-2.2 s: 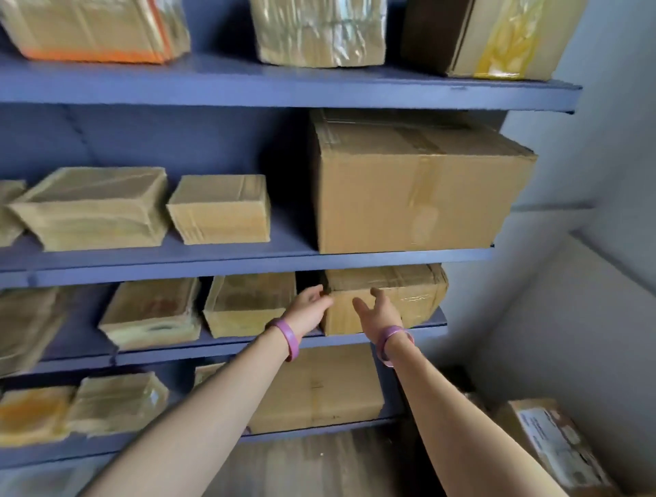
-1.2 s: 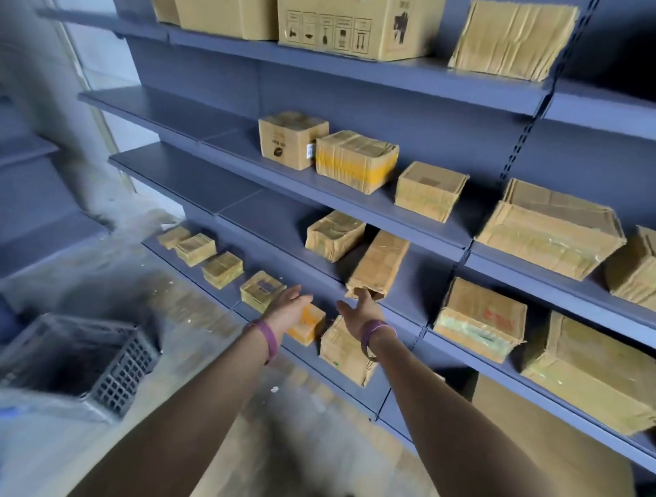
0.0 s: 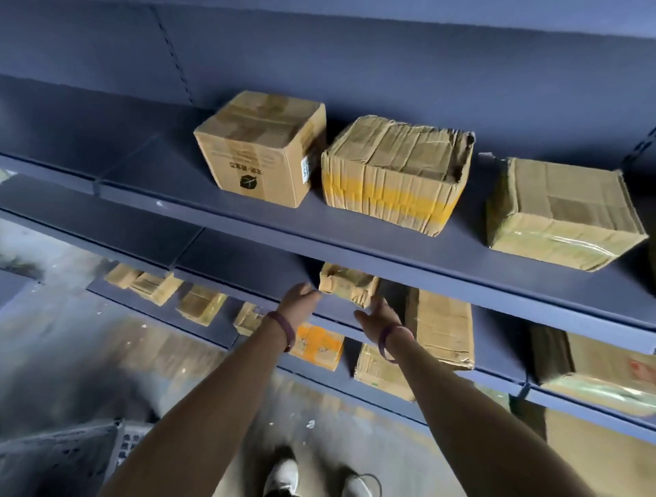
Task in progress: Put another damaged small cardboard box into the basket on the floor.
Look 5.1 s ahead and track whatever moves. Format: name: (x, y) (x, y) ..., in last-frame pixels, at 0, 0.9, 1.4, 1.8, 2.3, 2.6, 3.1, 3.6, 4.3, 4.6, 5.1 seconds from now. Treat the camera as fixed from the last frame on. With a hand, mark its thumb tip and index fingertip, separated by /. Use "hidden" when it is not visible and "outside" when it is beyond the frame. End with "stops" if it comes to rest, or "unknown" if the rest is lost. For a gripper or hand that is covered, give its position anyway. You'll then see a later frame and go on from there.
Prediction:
small crumpled taped cardboard box: (348, 283) (336, 288) (289, 305) (280, 315) (277, 328) (262, 320) (261, 310) (257, 315) (259, 325) (264, 325) (261, 320)
left hand: (316, 292)/(318, 294) (317, 295)/(314, 292) (272, 297)/(261, 305) (237, 292)/(236, 303) (220, 285)/(224, 290) (224, 300)/(231, 298) (215, 299)/(230, 296) (213, 302)/(238, 305) (213, 304)/(230, 309) (214, 296)/(224, 305) (231, 304)/(230, 301)
right hand: (357, 310)/(371, 300) (348, 315)/(349, 300) (318, 319)/(325, 308) (320, 321)/(344, 323) (312, 337)/(312, 338) (302, 332)/(302, 331) (307, 334)/(299, 332) (290, 335)/(286, 343) (318, 332)/(317, 330) (309, 349)/(310, 352) (294, 349)/(302, 352)

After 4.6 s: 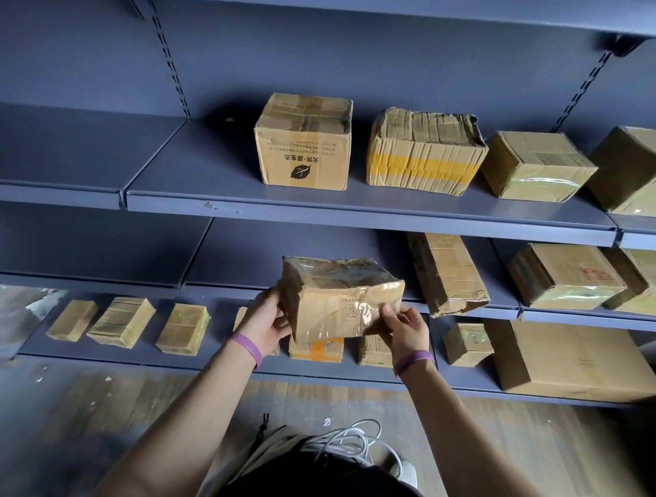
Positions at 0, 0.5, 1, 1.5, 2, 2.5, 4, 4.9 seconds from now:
small crumpled taped cardboard box: (340, 297) (336, 294) (342, 301) (342, 300) (342, 294) (340, 293) (510, 331) outside
left hand: (285, 283)/(293, 291) (307, 284)/(292, 289) (317, 326)/(299, 300) (302, 253)/(295, 269) (307, 290)/(307, 284) (304, 271)/(298, 285) (457, 310)/(464, 297) outside
right hand: (381, 309)/(385, 310) (370, 312)/(379, 311) (371, 298)/(379, 297) (370, 314)/(377, 306) (371, 290)/(371, 291) (363, 321)/(378, 293) (553, 356)/(546, 346) outside

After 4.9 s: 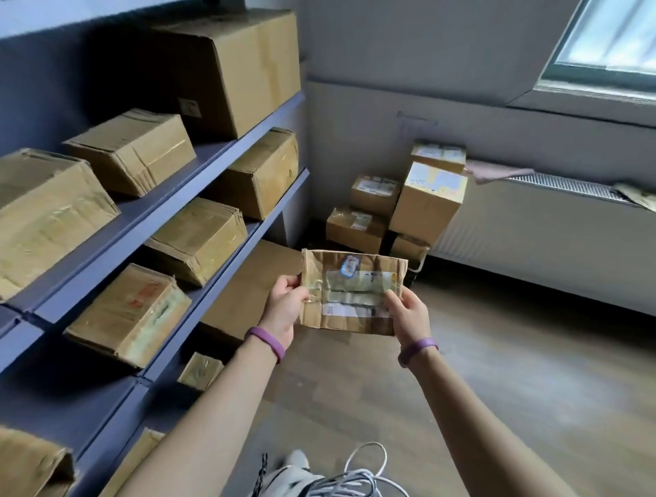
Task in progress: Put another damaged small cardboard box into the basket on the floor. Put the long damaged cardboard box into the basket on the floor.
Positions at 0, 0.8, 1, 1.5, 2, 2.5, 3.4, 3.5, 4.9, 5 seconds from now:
small crumpled taped cardboard box: (352, 291) (352, 187) (359, 177) (372, 179) (372, 206) (373, 212) (362, 212) stops
left hand: (305, 295)/(305, 283) (322, 180)/(324, 176) (332, 168)/(335, 164) (356, 168)/(356, 165) (358, 196)/(360, 193) (361, 204)/(362, 200) (357, 164)/(354, 165) (354, 159)/(351, 159) (228, 258)/(208, 261) (221, 276)/(197, 281)
right hand: (386, 293)/(378, 288) (374, 187)/(370, 184) (378, 178)/(374, 175) (387, 181)/(384, 180) (382, 208)/(383, 211) (380, 211)/(386, 216) (373, 169)/(377, 172) (368, 162)/(372, 165) (242, 234)/(233, 231) (231, 249)/(221, 246)

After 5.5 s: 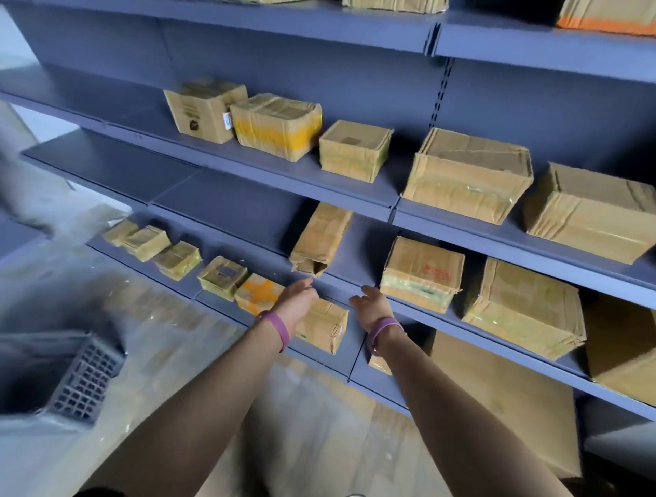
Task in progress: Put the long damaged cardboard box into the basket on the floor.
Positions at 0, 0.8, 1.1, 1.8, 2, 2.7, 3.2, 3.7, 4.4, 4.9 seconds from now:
long torn cardboard box: (321, 239) (321, 239) (317, 243) (307, 242) (297, 237) (262, 231) (266, 253) (248, 243) (230, 241) (236, 247)
left hand: (316, 292)/(312, 279) (270, 258)/(273, 253) (288, 249)/(287, 246) (275, 244)/(281, 237) (256, 245)/(259, 242) (234, 248)/(235, 248) (201, 231)/(208, 233) (201, 212)/(213, 226) (207, 210)/(214, 232) (207, 211)/(224, 235)
right hand: (354, 299)/(361, 290) (314, 268)/(322, 268) (322, 260)/(333, 265) (309, 255)/(303, 256) (295, 251)/(291, 254) (241, 231)/(236, 238) (295, 257)/(315, 280) (277, 245)/(289, 266) (262, 239)/(256, 252) (235, 232)/(224, 242)

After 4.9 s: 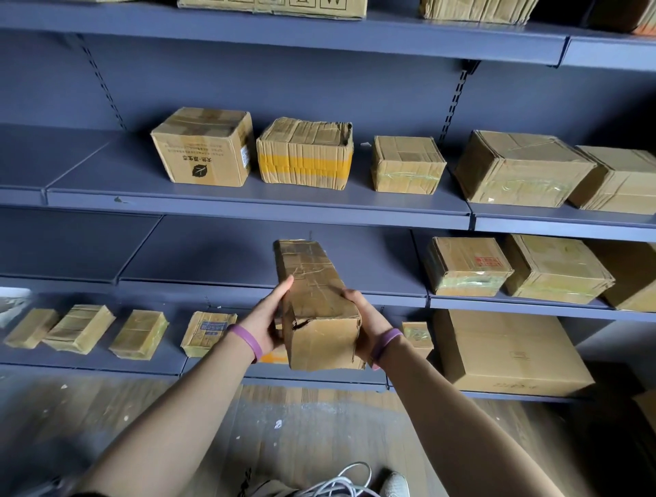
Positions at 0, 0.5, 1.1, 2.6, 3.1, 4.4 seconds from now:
long torn cardboard box: (316, 302) (322, 299) (325, 309) (345, 303) (348, 301) (387, 293)
left hand: (299, 274)/(306, 294) (300, 284)/(298, 302) (261, 290)/(268, 304) (288, 286)/(290, 297) (297, 317)/(283, 274) (312, 267)/(326, 273)
right hand: (341, 288)/(323, 303) (328, 281)/(340, 300) (393, 276)/(400, 296) (376, 290)/(399, 297) (382, 285)/(387, 313) (418, 304)/(408, 303)

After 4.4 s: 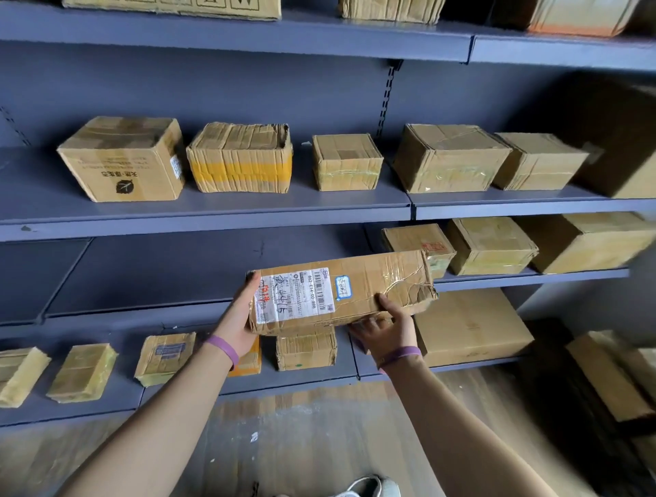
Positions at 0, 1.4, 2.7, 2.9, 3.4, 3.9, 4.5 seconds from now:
long torn cardboard box: (341, 292) outside outside outside outside stops
left hand: (263, 277)/(278, 280) (646, 290)/(649, 305) outside outside outside outside outside
right hand: (371, 299)/(364, 298) outside outside outside outside outside outside

